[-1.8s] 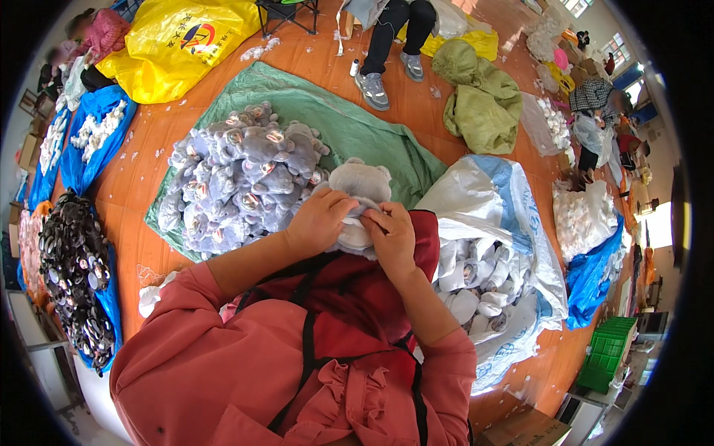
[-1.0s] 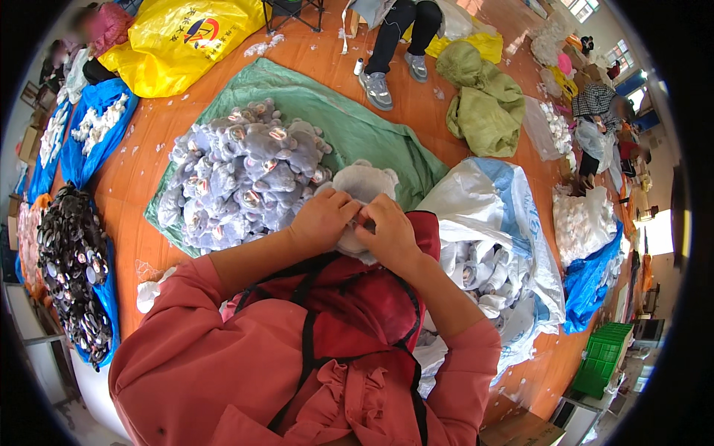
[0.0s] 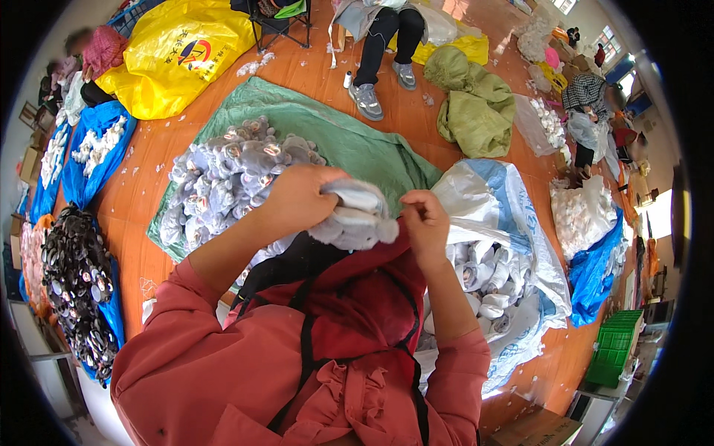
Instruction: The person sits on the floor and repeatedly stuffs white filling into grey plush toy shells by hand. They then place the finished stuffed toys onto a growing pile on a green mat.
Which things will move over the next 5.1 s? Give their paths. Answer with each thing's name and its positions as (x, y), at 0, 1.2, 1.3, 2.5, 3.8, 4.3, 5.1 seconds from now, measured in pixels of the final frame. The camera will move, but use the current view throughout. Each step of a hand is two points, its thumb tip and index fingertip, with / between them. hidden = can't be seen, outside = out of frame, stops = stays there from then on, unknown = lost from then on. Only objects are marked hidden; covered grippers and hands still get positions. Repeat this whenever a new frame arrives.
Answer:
grey plush toy: (353, 215) (363, 234) (360, 232) (273, 159) (258, 175) stops
left hand: (330, 200)/(347, 185) (352, 199)/(360, 202) (346, 196)/(355, 199) (237, 151)/(237, 157) (236, 192)/(221, 182) (252, 204)/(235, 193) (349, 218)/(386, 214)
right hand: (403, 210)/(407, 198) (380, 232)/(388, 212) (378, 231)/(387, 212) (441, 226)/(441, 220) (440, 216)/(438, 211) (431, 212)/(430, 207) (412, 320)/(413, 319)

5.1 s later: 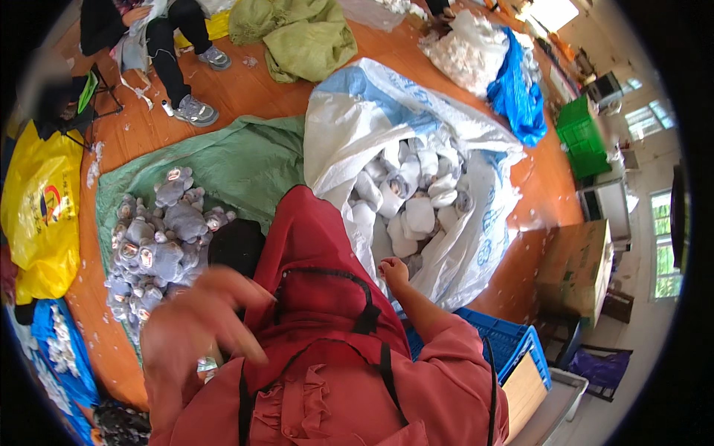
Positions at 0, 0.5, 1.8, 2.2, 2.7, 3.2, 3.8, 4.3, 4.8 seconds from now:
white and blue woven sack: (411, 184) (454, 171) (632, 162) (570, 177) (558, 200) (548, 197) (509, 190) (468, 200) (492, 219)
left hand: (175, 368)/(207, 314) (510, 338)/(523, 364) (440, 273)/(451, 270) (443, 354)/(461, 354) (460, 209)/(439, 198) (461, 219)/(459, 219) (523, 282)/(524, 272) (436, 140)/(440, 155) (567, 174)/(548, 158)
right hand: (381, 261)/(382, 259) (436, 231)/(456, 226) (482, 244)/(482, 232) (471, 238)/(482, 224) (428, 272)/(422, 268) (435, 282)/(441, 265) (520, 233)/(514, 218) (490, 268)/(487, 259) (518, 248)/(516, 238)

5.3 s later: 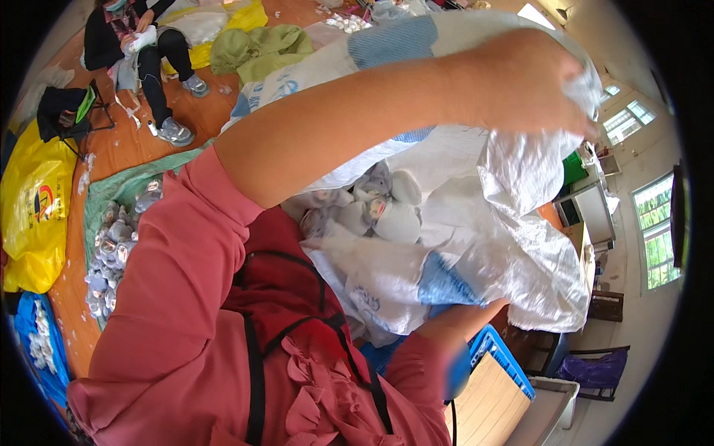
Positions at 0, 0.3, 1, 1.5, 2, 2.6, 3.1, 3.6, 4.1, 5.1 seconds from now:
white and blue woven sack: (418, 190) (406, 185) (403, 191) (395, 197) (375, 176) (365, 198) (353, 219) (357, 223) (309, 176) (309, 176)
grey plush toy with white lining: hidden hidden (300, 198) (300, 198) (300, 198) (300, 198) (299, 197) (301, 194) (311, 200) (209, 264)
left hand: (574, 131)/(547, 104) (539, 115)/(504, 86) (312, 86)/(295, 79) (295, 132)/(290, 122) (330, 76)/(339, 50) (285, 238)/(281, 224) (280, 236)/(295, 222) (281, 224)/(300, 212) (289, 182)/(291, 161) (196, 241)/(200, 242)
right hand: (512, 247)/(515, 238) (485, 244)/(488, 239) (476, 276)/(480, 271) (477, 278)/(482, 274) (483, 263)/(490, 261) (356, 223)/(363, 207) (341, 312)/(330, 306) (387, 354)/(385, 352) (337, 262)/(339, 240) (221, 257)/(217, 235)

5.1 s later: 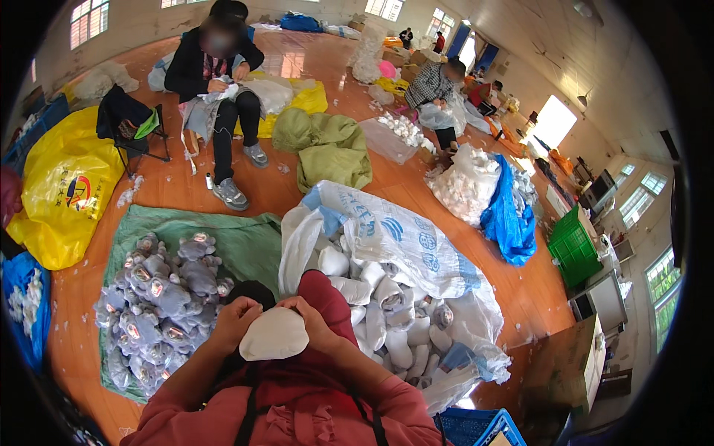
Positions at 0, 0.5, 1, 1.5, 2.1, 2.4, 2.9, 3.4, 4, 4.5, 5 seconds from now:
grey plush toy with white lining: (273, 333) (262, 343) (261, 336) (257, 339) (249, 335) (252, 338) (251, 322) (248, 314) (243, 309) (245, 291) (246, 290)
left hand: (258, 308)/(260, 310) (250, 339)/(244, 323) (254, 336)/(241, 317) (260, 331)/(247, 316) (253, 313)/(245, 309) (260, 311)/(255, 301) (259, 350)/(260, 322) (252, 332)/(232, 301) (241, 313)/(229, 295) (234, 287)/(224, 283) (237, 286)/(230, 271)
right hand: (279, 329)/(281, 309) (267, 308)/(264, 317) (266, 317)/(266, 310) (261, 319)/(262, 311) (268, 332)/(260, 311) (262, 330)/(264, 309) (259, 314)/(266, 308) (261, 312)/(262, 294) (255, 297)/(254, 281) (256, 285)/(250, 267) (244, 301)/(255, 274)

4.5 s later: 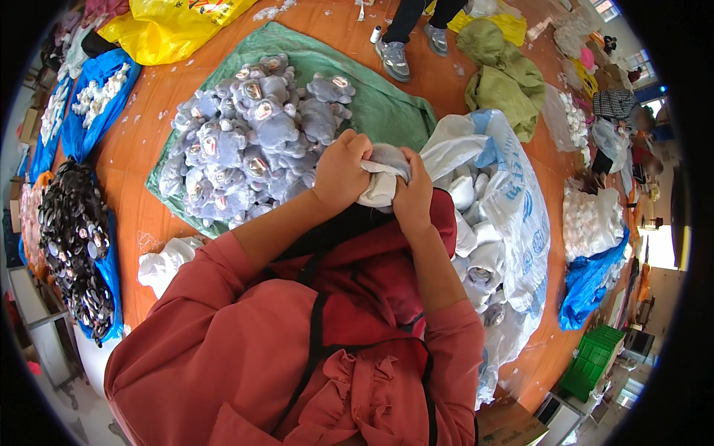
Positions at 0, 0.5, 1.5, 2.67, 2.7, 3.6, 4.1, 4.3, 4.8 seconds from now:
grey plush toy with white lining: (383, 176) (383, 175) (395, 177) (432, 222) (433, 225) (412, 229) (418, 228) (409, 225) (388, 229)
left hand: (370, 162)/(362, 152) (371, 161)/(373, 141) (389, 202)/(405, 186) (415, 256)/(430, 247) (412, 241)/(425, 227) (407, 179)/(404, 174) (391, 208)/(369, 200) (374, 191)/(355, 193) (364, 230)/(379, 186)
right hand: (394, 174)/(400, 150) (373, 186)/(399, 161) (390, 174)/(397, 173) (449, 215)/(437, 206) (446, 210)/(431, 200) (417, 204)/(393, 195) (438, 210)/(406, 193) (423, 204)/(395, 188) (370, 221)/(364, 204)

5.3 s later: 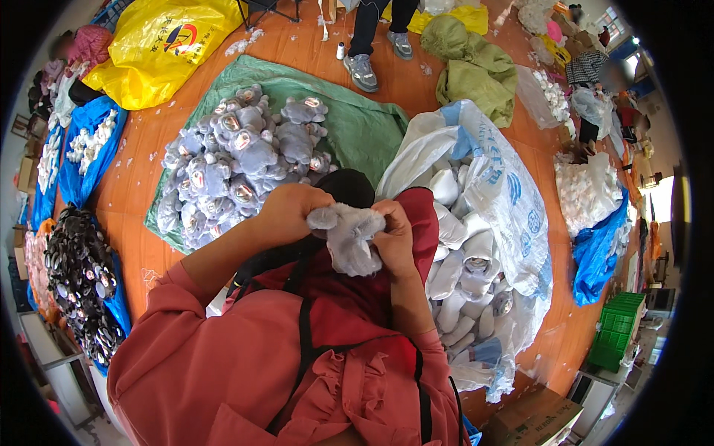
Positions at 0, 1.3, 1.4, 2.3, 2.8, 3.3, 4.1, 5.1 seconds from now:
grey plush toy with white lining: (349, 235) (319, 220) (323, 222) (332, 218) (339, 216) stops
left hand: (323, 220)/(326, 212) (311, 206)/(317, 195) (312, 207)/(319, 196) (310, 201)/(316, 197) (312, 205)/(317, 202) (314, 219)/(322, 210) (309, 212)/(316, 204) (327, 206)/(332, 194)
right hand: (360, 233)/(370, 214) (352, 214)/(341, 209) (351, 217)/(343, 210) (366, 225)/(378, 220) (373, 217)/(362, 210) (369, 210)/(369, 201) (379, 218)/(381, 218) (370, 207)/(372, 204)

